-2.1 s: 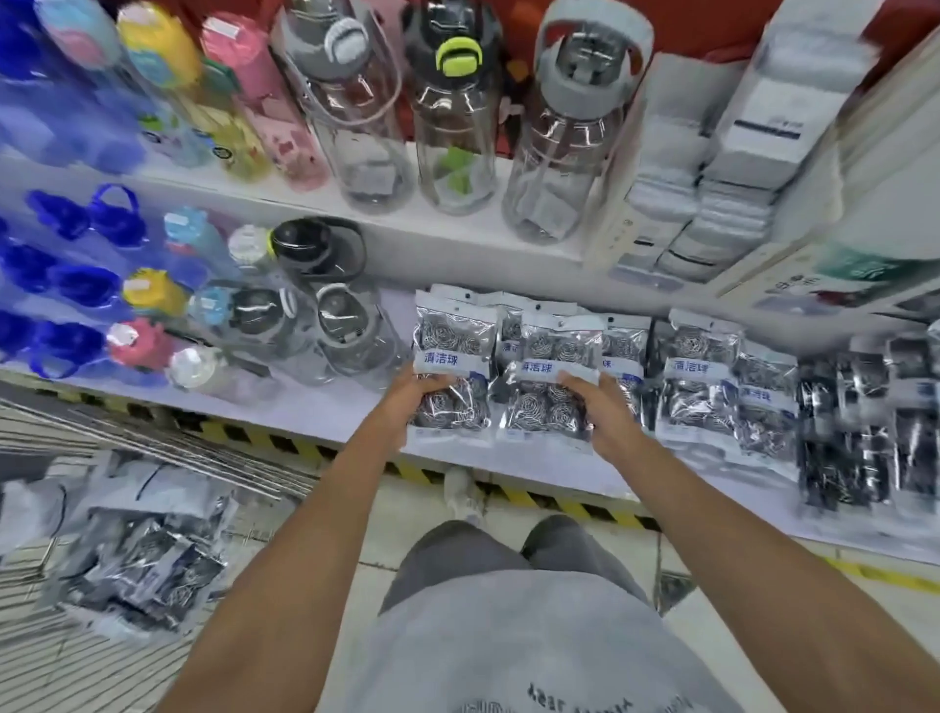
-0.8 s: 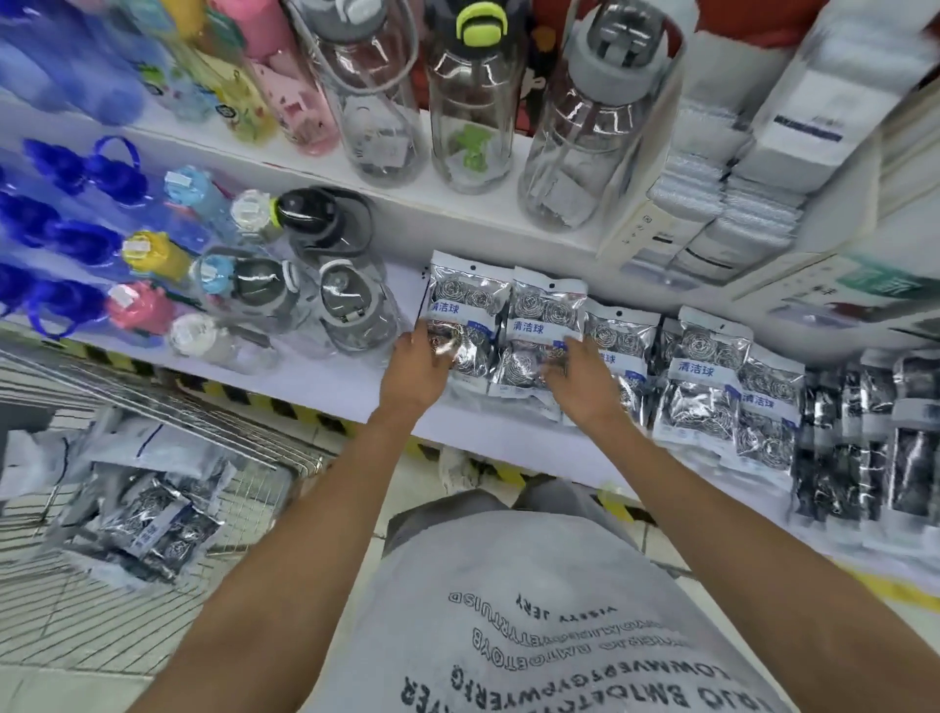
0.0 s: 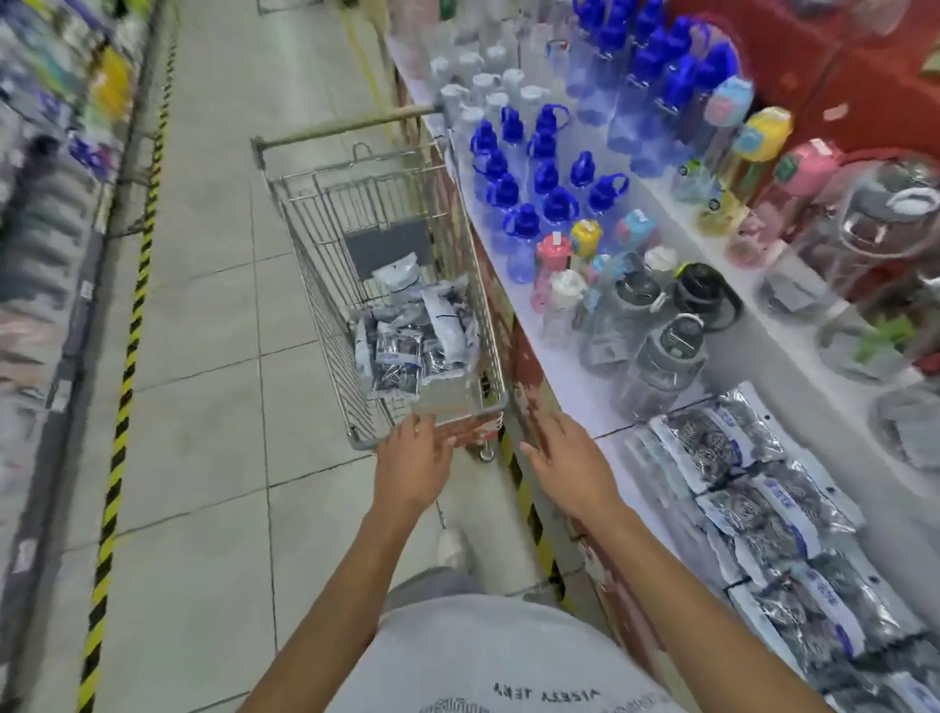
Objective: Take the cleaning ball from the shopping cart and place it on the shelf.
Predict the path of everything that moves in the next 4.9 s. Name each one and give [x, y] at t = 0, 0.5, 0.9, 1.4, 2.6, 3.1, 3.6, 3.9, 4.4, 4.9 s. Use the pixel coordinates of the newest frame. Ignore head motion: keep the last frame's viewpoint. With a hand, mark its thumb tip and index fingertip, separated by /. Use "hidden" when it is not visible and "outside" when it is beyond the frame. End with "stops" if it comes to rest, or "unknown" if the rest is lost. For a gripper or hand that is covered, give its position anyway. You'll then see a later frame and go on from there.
silver pack of steel scourers: [361, 353] [361, 353] [361, 353] [361, 336] [370, 321] [376, 315] [447, 362] [531, 448] [682, 628] [800, 638]
silver pack of steel scourers: [445, 326] [445, 326] [445, 326] [441, 313] [450, 310] [455, 311] [545, 412] [614, 557] outside outside
left hand: [450, 438]/[432, 417] [351, 391]/[340, 386] [362, 355]/[351, 356] [379, 343]/[357, 346] [355, 317]/[348, 307] [360, 301]/[349, 293] [433, 355]/[432, 328] [521, 455]/[528, 422] [689, 651]/[686, 584] [837, 664]/[790, 580]
right hand: [525, 442]/[538, 414] [429, 399]/[445, 381] [412, 339]/[427, 330] [419, 315]/[440, 304] [443, 298]/[458, 294] [445, 293]/[458, 295] [549, 408]/[547, 411] [621, 553]/[629, 559] outside outside

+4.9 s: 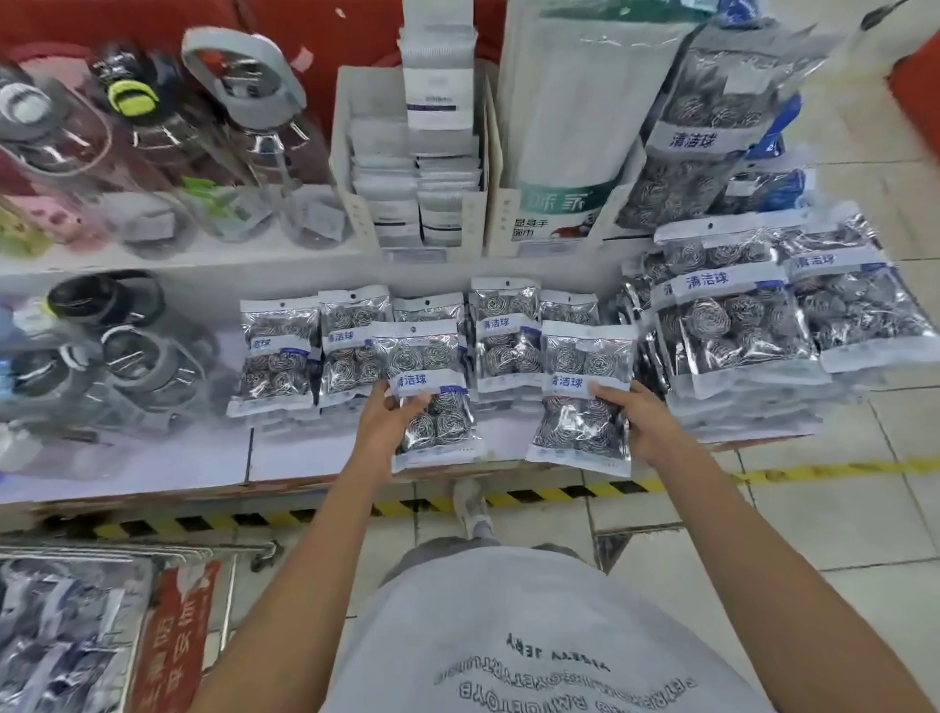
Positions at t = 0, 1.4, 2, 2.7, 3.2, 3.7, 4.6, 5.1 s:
silver pack of steel scourers: [426, 391] [438, 331] stops
silver pack of steel scourers: [585, 394] [573, 323] [574, 333] stops
silver pack of steel scourers: hidden hidden hidden [44, 690] [44, 690] [44, 690] [40, 685] outside
silver pack of steel scourers: hidden hidden hidden hidden [79, 570] [79, 570] [65, 568] outside
left hand: [430, 389]/[385, 377] [439, 339]/[413, 322] [386, 444]/[349, 429] outside outside outside [36, 698]/[34, 705] outside
right hand: [586, 387]/[595, 385] [577, 327]/[597, 316] [485, 399]/[474, 370] [195, 689]/[171, 639] outside/[65, 709] outside [75, 585]/[79, 555] outside

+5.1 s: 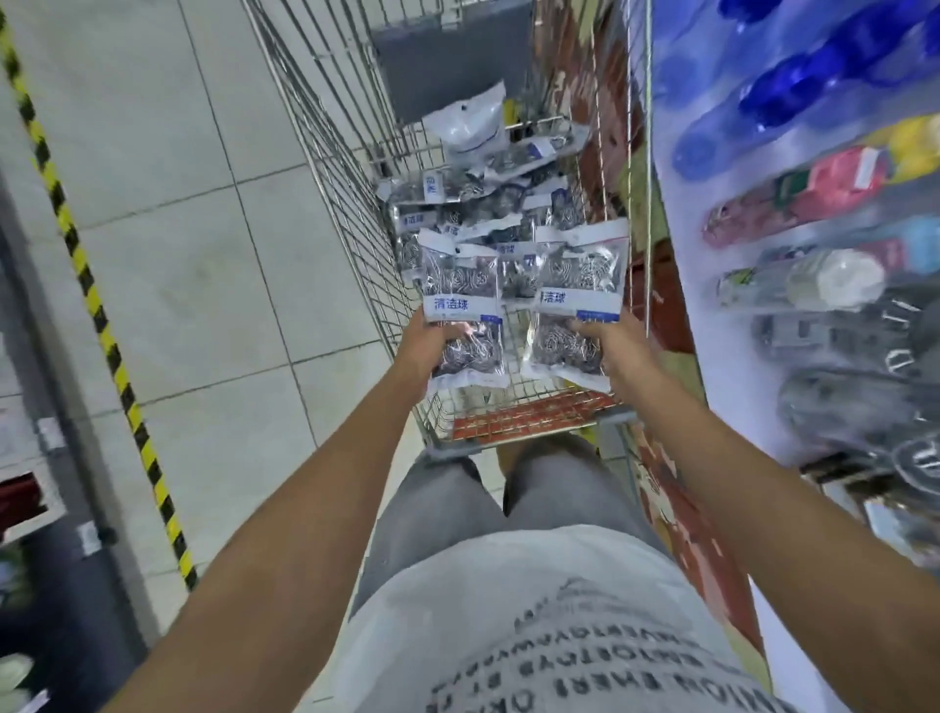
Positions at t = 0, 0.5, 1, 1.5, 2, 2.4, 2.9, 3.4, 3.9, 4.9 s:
silver pack of steel scourers: [464, 309] [508, 381] [640, 534] [813, 678] [936, 654] outside outside outside outside outside
silver pack of steel scourers: [577, 303] [653, 431] [760, 648] outside outside outside outside outside outside outside
left hand: [463, 332]/[457, 316] [509, 418]/[498, 381] [634, 586]/[639, 531] outside/[816, 682] [932, 694]/[939, 654] outside outside outside outside [555, 613]/[527, 575]
right hand: [569, 330]/[579, 306] [649, 450]/[665, 435] [769, 676]/[771, 650] outside outside outside outside outside outside [691, 621]/[695, 562]

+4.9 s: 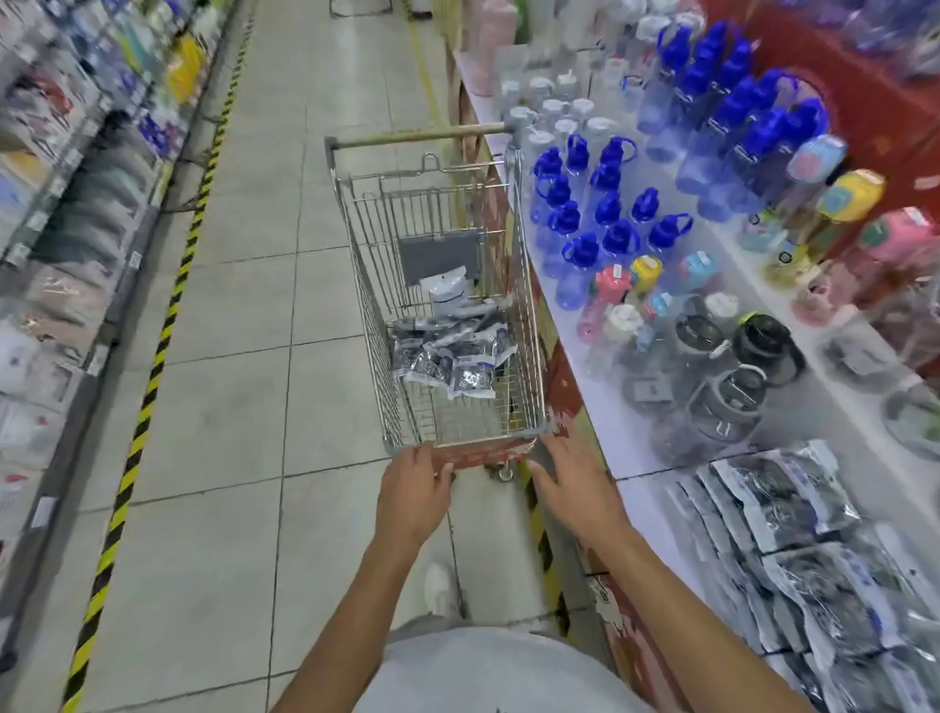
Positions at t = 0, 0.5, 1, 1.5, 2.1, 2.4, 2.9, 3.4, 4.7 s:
silver pack of steel scourers: hidden [431, 363] [431, 363] [434, 359] [435, 369] [432, 364] [431, 342] [480, 385] outside
silver pack of steel scourers: [473, 373] [473, 373] [473, 373] [471, 371] [476, 380] [485, 370] [494, 353] [552, 441] outside
left hand: [446, 463]/[432, 450] [393, 389]/[382, 380] [418, 364]/[408, 365] [427, 358]/[417, 355] [437, 365]/[425, 369] [433, 364]/[430, 368] [425, 353]/[422, 337] [461, 407]/[480, 378] outside/[849, 690]
right hand: [532, 457]/[539, 434] [468, 413]/[482, 400] [469, 337]/[478, 336] [479, 354]/[496, 358] [471, 371]/[481, 370] [480, 369]/[490, 361] [489, 353]/[504, 349] [550, 438]/[564, 445] outside

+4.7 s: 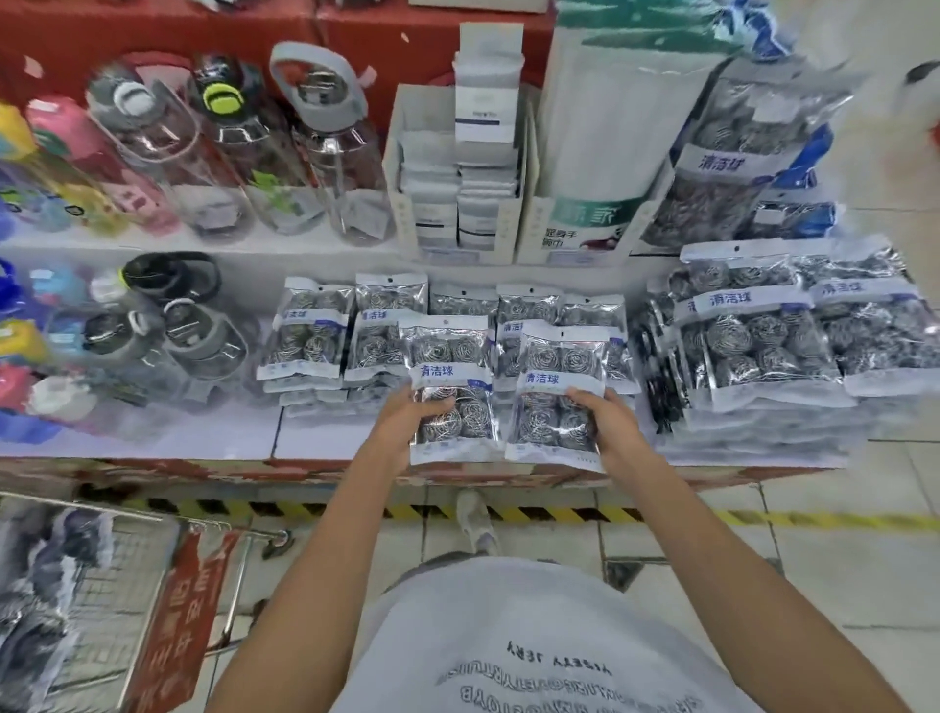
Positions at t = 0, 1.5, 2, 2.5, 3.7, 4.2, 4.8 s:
silver pack of steel scourers: [451, 387] [461, 319] [458, 329] stops
silver pack of steel scourers: [560, 393] [531, 318] stops
left hand: [462, 396]/[422, 375] [452, 324]/[431, 323] [403, 424]/[374, 417] [256, 704]/[233, 707] outside outside outside
right hand: [565, 390]/[578, 386] [546, 326]/[567, 318] [488, 396]/[482, 370] [312, 584]/[299, 548] outside outside/[33, 554] [20, 597]/[69, 554]

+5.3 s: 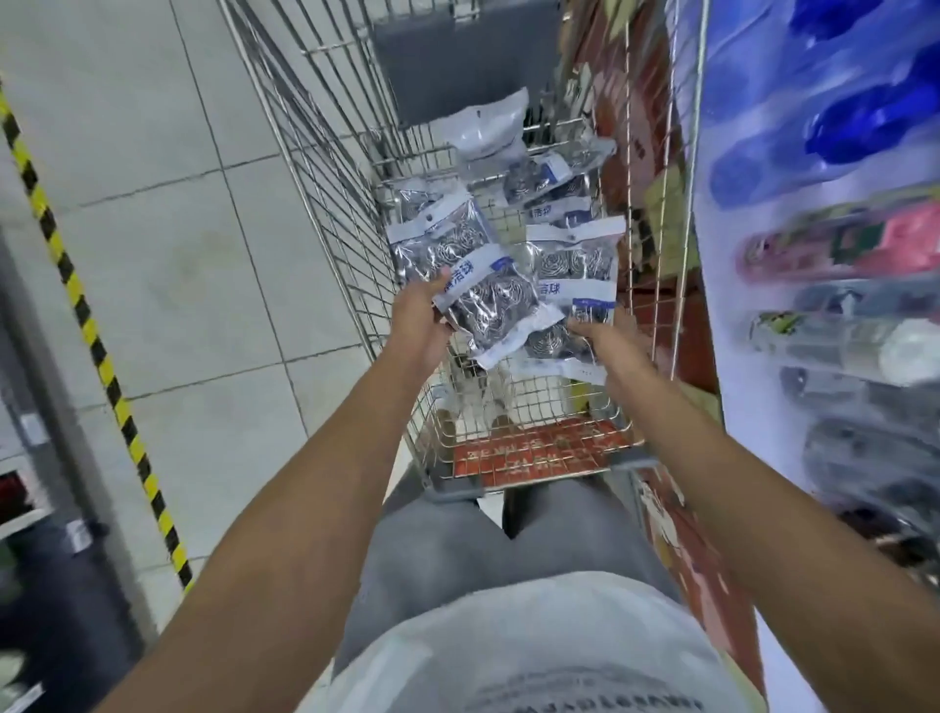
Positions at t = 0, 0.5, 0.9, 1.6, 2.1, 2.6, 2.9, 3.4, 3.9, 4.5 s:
silver pack of steel scourers: [470, 275] [464, 382] [553, 566] outside outside outside outside outside outside outside
silver pack of steel scourers: [573, 294] [647, 417] outside outside outside outside outside outside outside outside
left hand: [452, 278]/[448, 273] [434, 367]/[445, 370] [565, 591]/[551, 518] outside outside outside outside outside outside outside
right hand: [564, 321]/[583, 308] [640, 443]/[658, 417] [701, 710]/[732, 651] outside outside outside outside outside outside outside

